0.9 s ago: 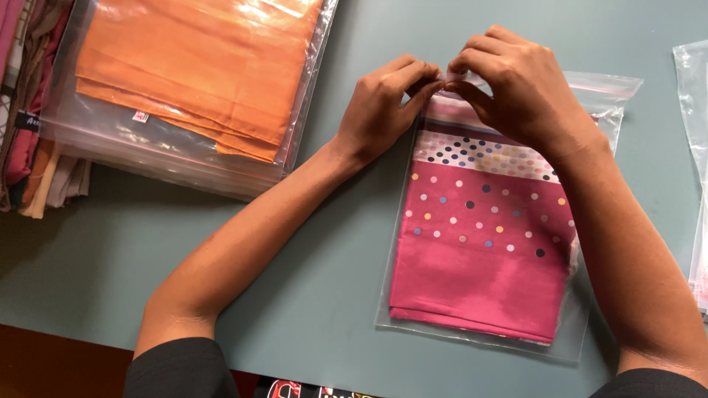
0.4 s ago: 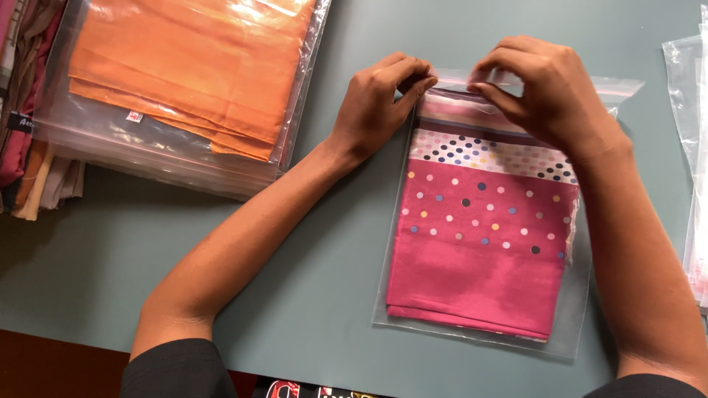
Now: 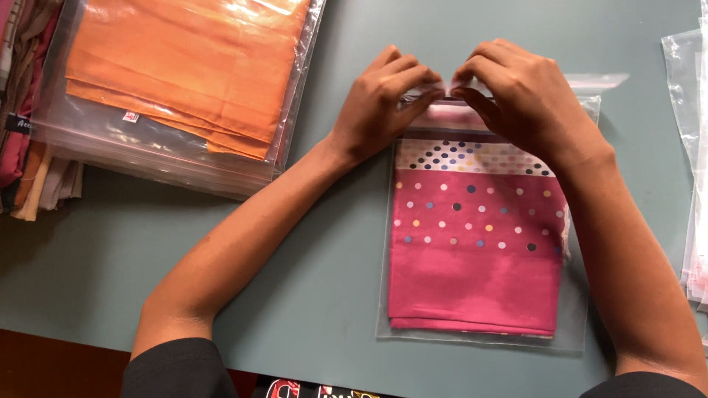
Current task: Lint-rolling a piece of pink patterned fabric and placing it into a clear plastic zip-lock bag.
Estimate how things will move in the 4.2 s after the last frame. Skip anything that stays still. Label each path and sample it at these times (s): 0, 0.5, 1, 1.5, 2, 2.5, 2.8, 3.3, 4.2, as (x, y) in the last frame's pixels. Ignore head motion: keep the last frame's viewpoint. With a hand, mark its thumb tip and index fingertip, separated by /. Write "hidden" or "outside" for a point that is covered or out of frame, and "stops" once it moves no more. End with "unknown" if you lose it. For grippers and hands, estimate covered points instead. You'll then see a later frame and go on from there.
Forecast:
clear zip-lock bag with pink polka-dot fabric: (481, 210) (482, 211) (483, 208) (483, 210) (457, 182) (459, 183) (456, 180) (496, 141) (499, 141)
left hand: (441, 92)/(433, 87) (437, 87)/(427, 87) (431, 79)/(428, 77) (429, 71)/(425, 68) (398, 37)/(404, 19) (436, 95)/(440, 87) (427, 89)/(438, 82) (428, 161)/(428, 143) (412, 109)/(441, 62)
right hand: (455, 85)/(467, 84) (479, 80)/(486, 81) (508, 81)/(514, 78) (553, 77)/(558, 77) (565, 77)/(567, 64) (553, 111)/(580, 92) (445, 265)/(457, 232) (555, 178)/(585, 138) (587, 138)/(605, 84)

